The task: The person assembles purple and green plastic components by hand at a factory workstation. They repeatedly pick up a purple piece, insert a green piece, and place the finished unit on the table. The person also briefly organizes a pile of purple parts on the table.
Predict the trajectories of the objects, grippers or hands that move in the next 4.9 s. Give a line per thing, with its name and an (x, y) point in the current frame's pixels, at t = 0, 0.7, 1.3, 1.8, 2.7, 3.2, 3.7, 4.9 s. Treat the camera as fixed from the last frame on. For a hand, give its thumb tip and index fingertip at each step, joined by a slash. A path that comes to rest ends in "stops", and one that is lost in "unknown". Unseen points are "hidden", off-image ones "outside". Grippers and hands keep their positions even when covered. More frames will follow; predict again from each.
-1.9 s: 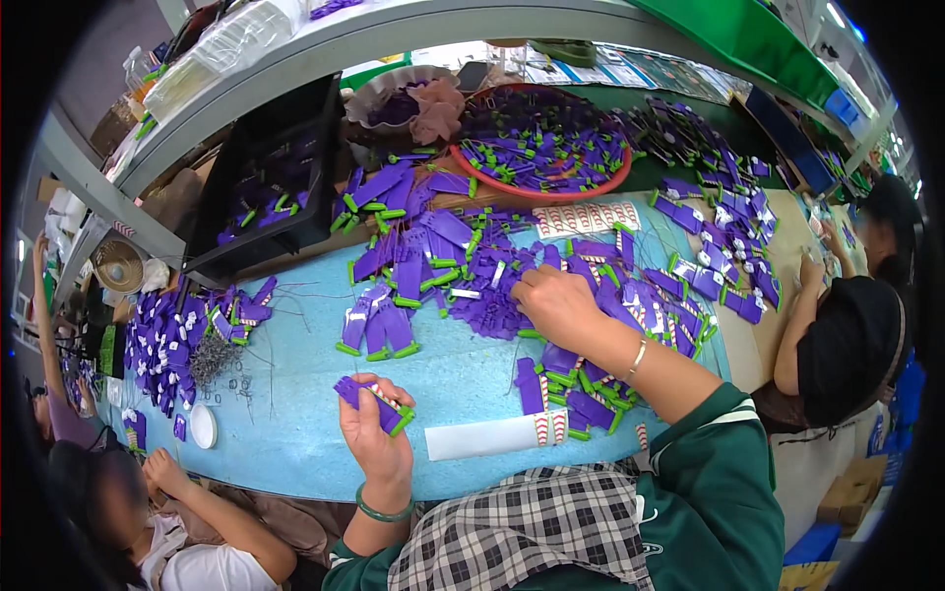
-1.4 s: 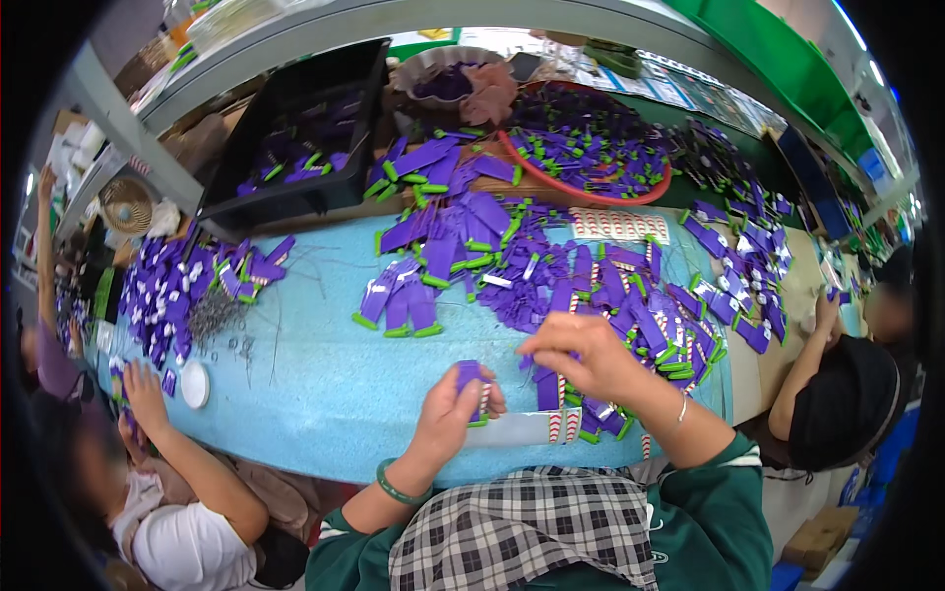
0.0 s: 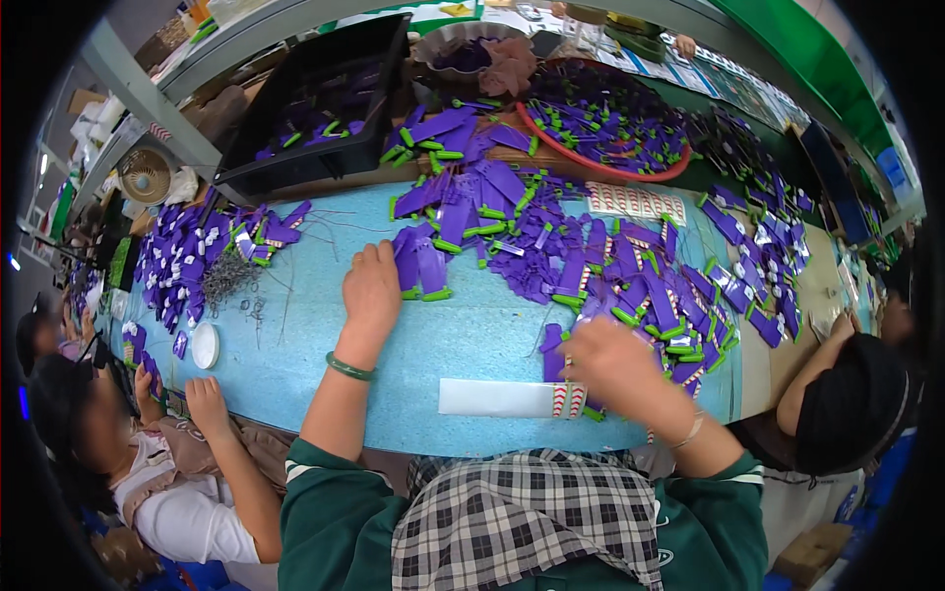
purple toy wing with green tip: (382, 266) (493, 366) (488, 363) (488, 365) (488, 364) (489, 365) (492, 360) (511, 354)
white sticker backing strip: (511, 397) (511, 397) (511, 397) (511, 397) (511, 397) (502, 404) (439, 408) (439, 408)
red and white striped sticker: (560, 399) (560, 399) (560, 399) (537, 402) (537, 401) (549, 388) (526, 362) (534, 360)
left hand: (386, 267)/(383, 248) (500, 380)/(503, 367) (495, 375)/(497, 364) (496, 376)/(500, 367) (496, 376)/(505, 364) (498, 376)/(505, 364) (517, 371)/(521, 371) (533, 381)/(534, 350)
right hand: (576, 372)/(580, 354) (535, 390)/(525, 381) (539, 386)/(540, 377) (536, 387)/(534, 382) (533, 381)/(533, 380) (549, 394)/(557, 387) (545, 367)/(552, 350) (529, 370)/(541, 368)

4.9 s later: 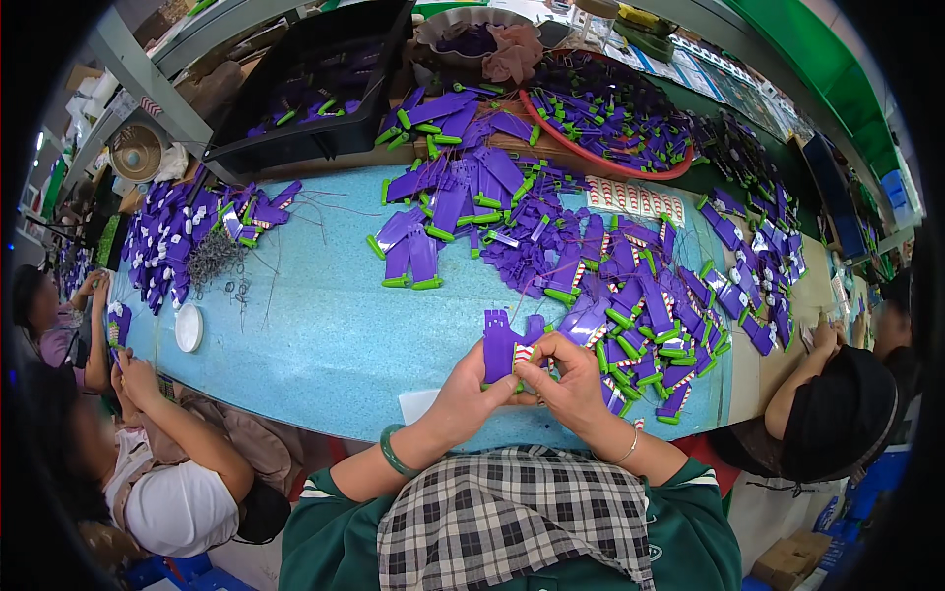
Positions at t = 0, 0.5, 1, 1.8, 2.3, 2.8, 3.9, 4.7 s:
purple toy wing with green tip: (499, 350) (506, 362) (530, 376) (511, 405) (537, 359) (548, 332) (535, 371) (449, 358)
red and white striped sticker: (523, 356) (530, 361) (533, 399) (530, 403) (549, 365) (566, 328) hidden hidden
narrow purple strip with green tip: hidden hidden hidden hidden hidden hidden (510, 373) (444, 362)
left hand: (521, 377)/(523, 345) (513, 374)/(527, 365) (528, 383)/(531, 388) (494, 400)/(502, 409) (522, 358)/(524, 350) (496, 292)/(501, 277) (491, 383)/(497, 368) (459, 370)/(451, 368)
right hand: (517, 366)/(529, 364) (514, 371)/(532, 344) (542, 363)/(515, 347) (499, 370)/(511, 396) (546, 361)/(548, 346) (552, 348)/(543, 323) (548, 383)/(527, 362) (512, 317)/(520, 310)

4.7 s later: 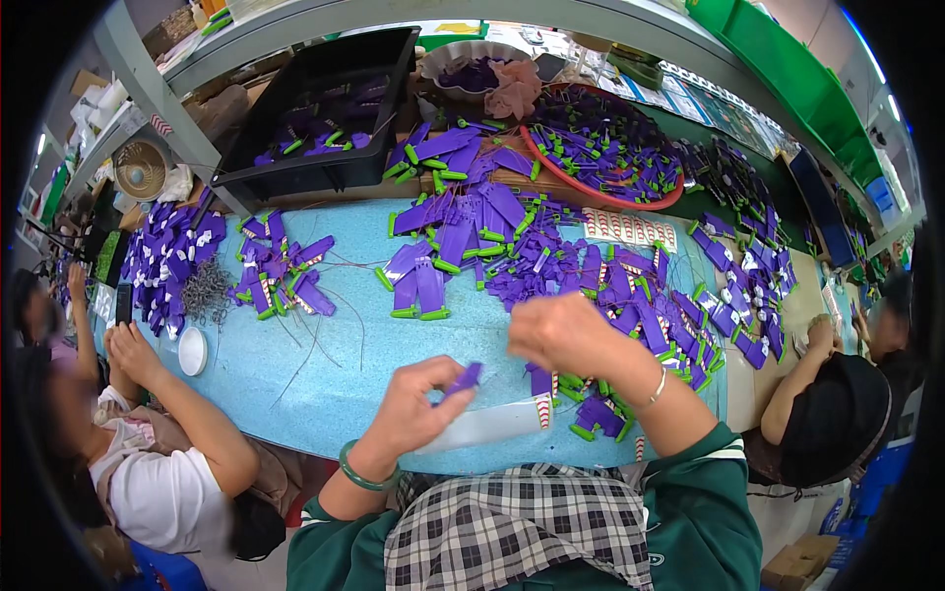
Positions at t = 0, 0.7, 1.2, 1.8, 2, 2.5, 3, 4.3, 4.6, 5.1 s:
purple toy wing with green tip: (459, 384) (441, 362) (516, 391) (615, 358) (581, 355) hidden hidden hidden hidden hidden
purple toy wing with green tip: (431, 290) (431, 290) (431, 290) (431, 290) (434, 289) (440, 289) (496, 387) (493, 367) (498, 368) (499, 373)
red and white striped sticker: hidden (455, 366) (538, 365) (627, 359) (592, 366) hidden hidden hidden hidden hidden
red and white striped sticker: (543, 412) (543, 412) (543, 412) (543, 412) (543, 412) (543, 412) (532, 419) (529, 369) (522, 373) (524, 379)
narrow purple strip with green tip: (455, 389) (441, 365) (513, 391) (612, 360) hidden hidden hidden hidden hidden hidden
small purple plastic clip: hidden (525, 335) (528, 380) hidden hidden hidden hidden hidden hidden hidden
left hand: (470, 396)/(461, 394) (444, 354)/(455, 348) (519, 398)/(517, 394) (482, 322)/(456, 302) (441, 295)/(419, 260) (432, 310)/(420, 266) (496, 400)/(497, 381) (500, 381)/(505, 354) (504, 388)/(510, 352) (518, 401)/(520, 367)
right hand: (519, 345)/(527, 339) (527, 332)/(520, 328) (520, 383)/(530, 378) (614, 324)/(621, 318) (597, 353)/(603, 334) (543, 406)/(542, 403) (534, 408)/(530, 403) (521, 389)/(528, 383) (517, 390)/(527, 385) (519, 392)/(533, 390)

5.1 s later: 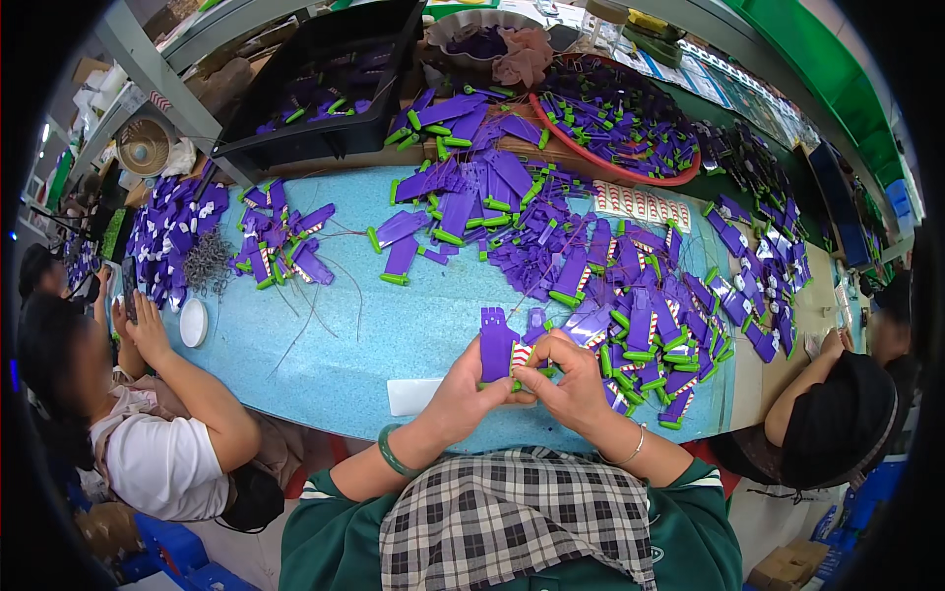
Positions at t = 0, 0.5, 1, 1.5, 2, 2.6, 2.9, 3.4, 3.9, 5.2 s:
purple toy wing with green tip: (496, 349) (508, 363) (525, 393) (515, 386) (520, 403) (542, 333) (514, 367) (532, 350) (522, 360) (406, 314)
red and white striped sticker: (521, 356) (532, 365) (528, 406) (538, 383) (535, 377) (560, 324) (532, 354) (551, 342) hidden (421, 316)
narrow purple strip with green tip: hidden hidden hidden hidden hidden hidden (487, 371) (503, 345) (503, 354) (403, 318)
left hand: (515, 379)/(519, 343) (512, 375)/(527, 369) (523, 376)/(527, 391) (501, 390)/(503, 398) (502, 404)/(509, 401) (439, 265)/(436, 253) (492, 360)/(489, 344) (496, 359)/(495, 339) (486, 360)/(489, 343) (417, 317)/(416, 304)
right hand: (516, 370)/(531, 368) (514, 380)/(530, 358) (534, 362)/(512, 359) (519, 357)/(522, 367) (520, 398)/(527, 429) (549, 347)/(542, 327) (527, 374)/(514, 352) (540, 365)/(538, 335) (540, 377)/(533, 352) (558, 268)/(570, 262)

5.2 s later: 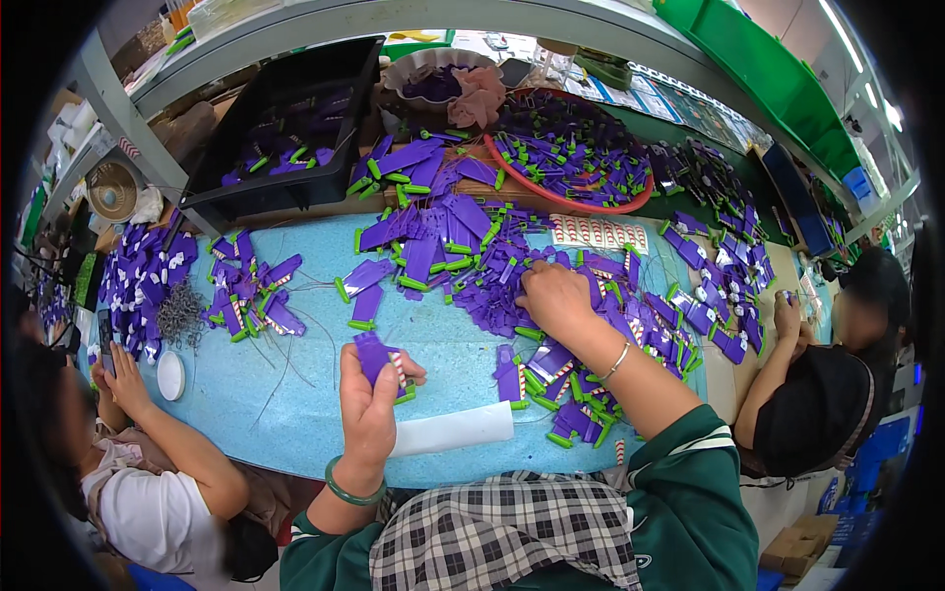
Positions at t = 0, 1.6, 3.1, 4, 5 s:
purple toy wing with green tip: (381, 365) (498, 397) hidden hidden hidden
purple toy wing with green tip: (363, 278) (363, 278) (458, 398) (556, 361) (415, 311)
white sticker backing strip: (450, 430) (450, 430) (490, 377) (635, 517) hidden
narrow purple strip with green tip: (378, 366) (495, 397) hidden hidden hidden
pile of striped purple wings: (620, 340) (620, 340) (620, 340) (620, 340) (635, 327)
left hand: (391, 365)/(389, 352) (496, 408)/(488, 403) (456, 365)/(463, 358) (560, 357)/(564, 360) (423, 307)/(429, 305)
right hand: (522, 302)/(533, 295) (494, 391)/(504, 381) (513, 407)/(499, 395) (648, 506)/(632, 509) (549, 346)/(558, 326)

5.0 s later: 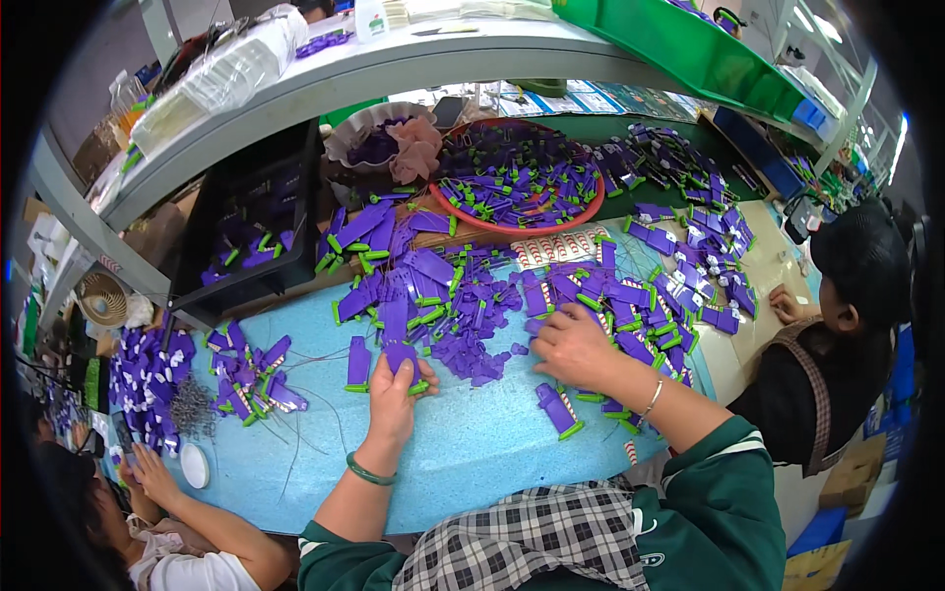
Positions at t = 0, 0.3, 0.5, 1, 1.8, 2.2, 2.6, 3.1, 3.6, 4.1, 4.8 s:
purple toy wing with green tip: (403, 365) (405, 366) (404, 362) (408, 362) (409, 357) (443, 381) (447, 381) (443, 379) (445, 381) (466, 388) (471, 388)
pile of small purple parts: (475, 322) (475, 322) (466, 327) (457, 329) (451, 340) (457, 328) (456, 325) (452, 337) stops
left hand: (410, 359)/(415, 356) (415, 362)/(420, 355) (411, 359)/(418, 350) (417, 360)/(422, 348) (414, 362)/(416, 353) (448, 380)/(455, 375) (454, 381)/(462, 375) (451, 381)/(460, 377) (451, 382)/(461, 380) (472, 389)/(481, 388) (477, 389)/(486, 385)
right hand: (538, 368)/(543, 348) (523, 305)/(518, 289) (500, 317)/(489, 301) (476, 302)/(453, 275) (484, 373)/(466, 330) (498, 321)/(487, 292) (500, 302)/(472, 272) (551, 316)/(541, 302) (558, 326)/(552, 317) (555, 335)/(551, 327) (529, 346)/(518, 329)

